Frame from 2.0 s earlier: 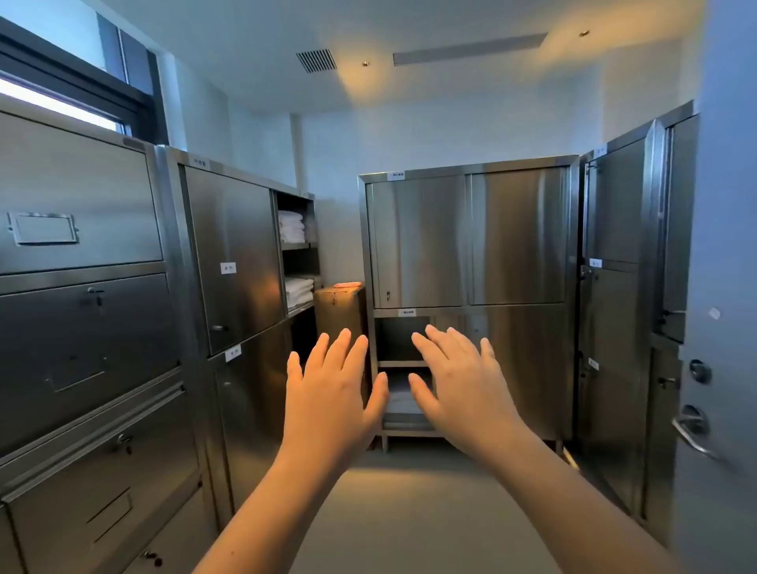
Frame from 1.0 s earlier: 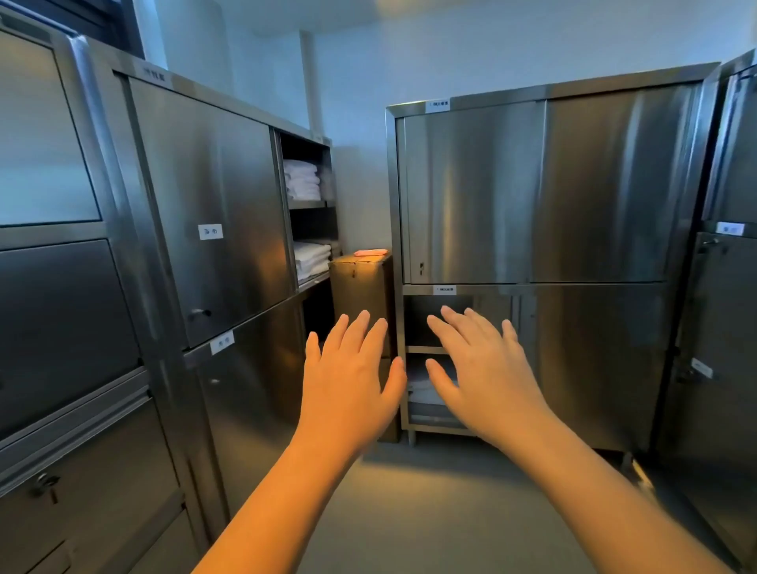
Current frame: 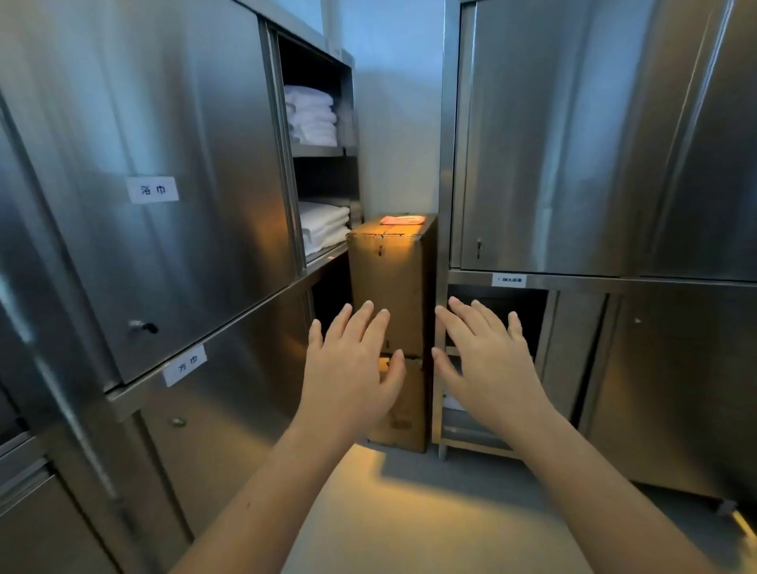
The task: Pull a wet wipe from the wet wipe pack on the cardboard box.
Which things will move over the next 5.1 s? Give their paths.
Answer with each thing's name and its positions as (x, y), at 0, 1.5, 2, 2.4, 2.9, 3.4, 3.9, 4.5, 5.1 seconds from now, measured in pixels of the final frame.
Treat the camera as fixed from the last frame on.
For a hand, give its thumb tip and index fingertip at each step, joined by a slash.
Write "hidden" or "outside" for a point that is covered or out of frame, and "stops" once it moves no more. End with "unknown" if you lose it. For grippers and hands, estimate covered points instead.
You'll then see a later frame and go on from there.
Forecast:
left hand: (402, 339)/(390, 292) (349, 252)/(347, 239) (375, 218)/(374, 207) (391, 219)/(391, 209) (390, 212)/(393, 204) (397, 214)/(400, 208) (397, 219)/(401, 214) stops
right hand: (430, 341)/(433, 297) (353, 250)/(355, 236) (385, 225)/(387, 213) (396, 222)/(398, 212) (397, 213)/(400, 208) (399, 215)/(400, 210) (399, 220)/(396, 221) stops

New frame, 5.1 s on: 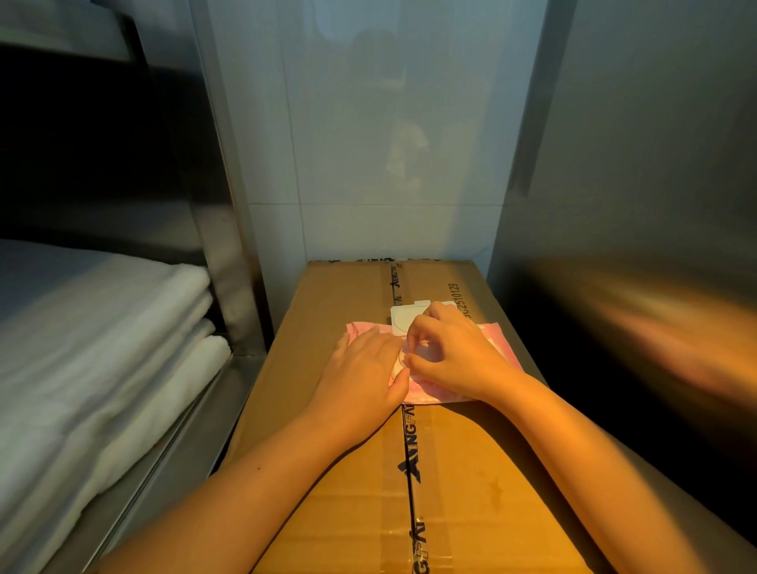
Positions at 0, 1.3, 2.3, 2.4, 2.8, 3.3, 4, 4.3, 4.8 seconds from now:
white wet wipe: hidden hidden hidden hidden (436, 346) (435, 344) (415, 312) (409, 309) (434, 310)
left hand: (408, 358)/(411, 331) (418, 355)/(428, 335) (434, 344)/(438, 345) (426, 354)/(436, 343) (423, 330)/(432, 342) (430, 332)/(436, 333) (385, 290)/(393, 285) (381, 290)/(386, 284) (409, 295)/(407, 288)
right hand: (394, 352)/(402, 345) (459, 330)/(463, 336) (466, 332)/(469, 337) (467, 331)/(469, 337) (471, 330)/(472, 340) (469, 331)/(471, 340) (430, 336)/(432, 347) (418, 350)/(401, 349) (426, 324)/(429, 305)

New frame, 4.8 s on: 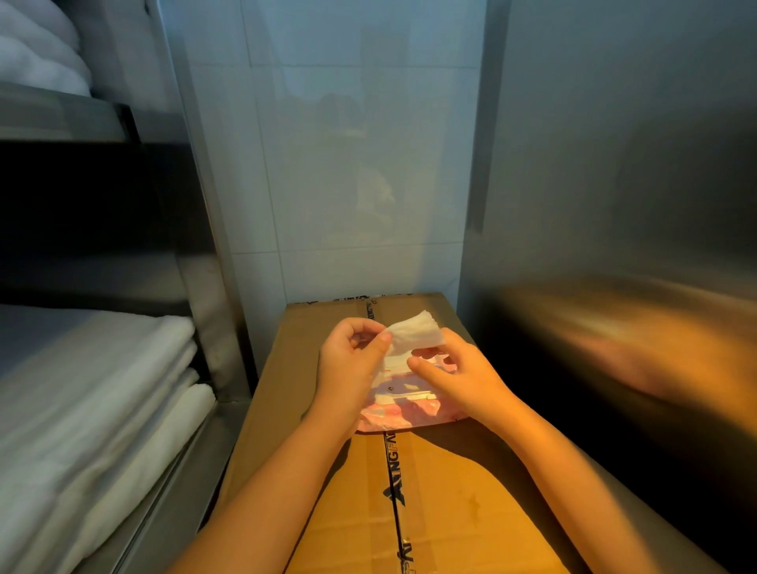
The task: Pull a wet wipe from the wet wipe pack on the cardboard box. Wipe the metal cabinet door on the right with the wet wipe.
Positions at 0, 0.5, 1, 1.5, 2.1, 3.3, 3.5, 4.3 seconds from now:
white wet wipe: (408, 341) (489, 334) (680, 399) hidden hidden hidden hidden hidden
left hand: (385, 329)/(383, 323) (462, 323)/(460, 319) (582, 333)/(591, 317) unknown
right hand: (402, 354)/(403, 337) (493, 328)/(491, 313) (714, 368)/(708, 359) unknown

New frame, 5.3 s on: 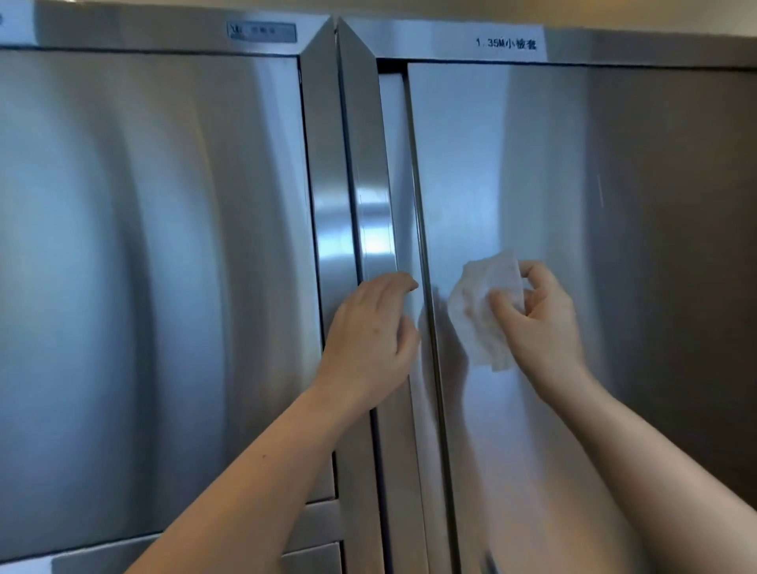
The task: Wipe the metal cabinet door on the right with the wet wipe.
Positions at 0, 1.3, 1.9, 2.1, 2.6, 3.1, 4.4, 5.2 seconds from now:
white wet wipe: (486, 308) (429, 142) (426, 109) (430, 130) (425, 109) (432, 172) (453, 357) (469, 510)
left hand: (401, 316)/(408, 285) (384, 223)/(378, 182) (385, 224)/(378, 180) (386, 223)/(379, 179) (397, 229)/(383, 174) (401, 272)/(382, 216) (410, 411)/(388, 354) (415, 465)/(398, 406)
right hand: (496, 292)/(492, 284) (399, 159)/(405, 115) (393, 128)/(403, 78) (395, 149)/(404, 101) (393, 120)/(403, 78) (405, 192)/(411, 144) (425, 385)/(429, 335) (438, 535)/(454, 482)

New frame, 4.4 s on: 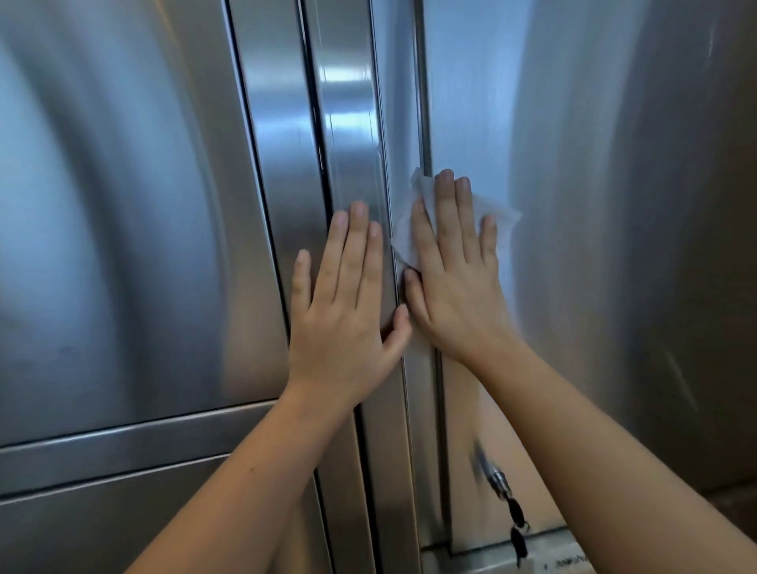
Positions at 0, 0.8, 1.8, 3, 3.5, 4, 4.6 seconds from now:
white wet wipe: (453, 225) (460, 402) (462, 513) (453, 342) (447, 152) outside outside
left hand: (392, 294)/(363, 218) (398, 356)/(377, 288) (394, 354)/(371, 290) (368, 253)/(357, 184) (351, 134)/(333, 46) outside outside
right hand: (414, 263)/(423, 197) (423, 425)/(444, 375) (429, 534)/(446, 478) (418, 368)/(435, 311) (398, 193)/(415, 113) (388, 11)/outside outside

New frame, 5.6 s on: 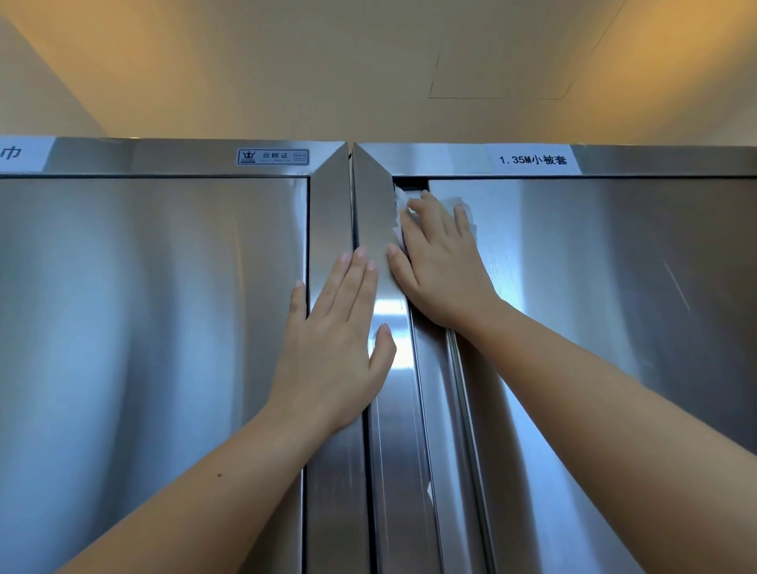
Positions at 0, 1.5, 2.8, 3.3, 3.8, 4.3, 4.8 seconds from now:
white wet wipe: (433, 220) (428, 208) (462, 391) (479, 489) (479, 535) outside outside
left hand: (381, 320)/(369, 248) (369, 350)/(360, 288) (370, 473)/(361, 397) outside/(366, 478) outside/(369, 514) outside/(368, 515) outside
right hand: (394, 242)/(404, 211) (379, 232)/(398, 184) (395, 438)/(418, 356) (406, 553)/(436, 449) outside/(441, 489) outside/(447, 542) outside

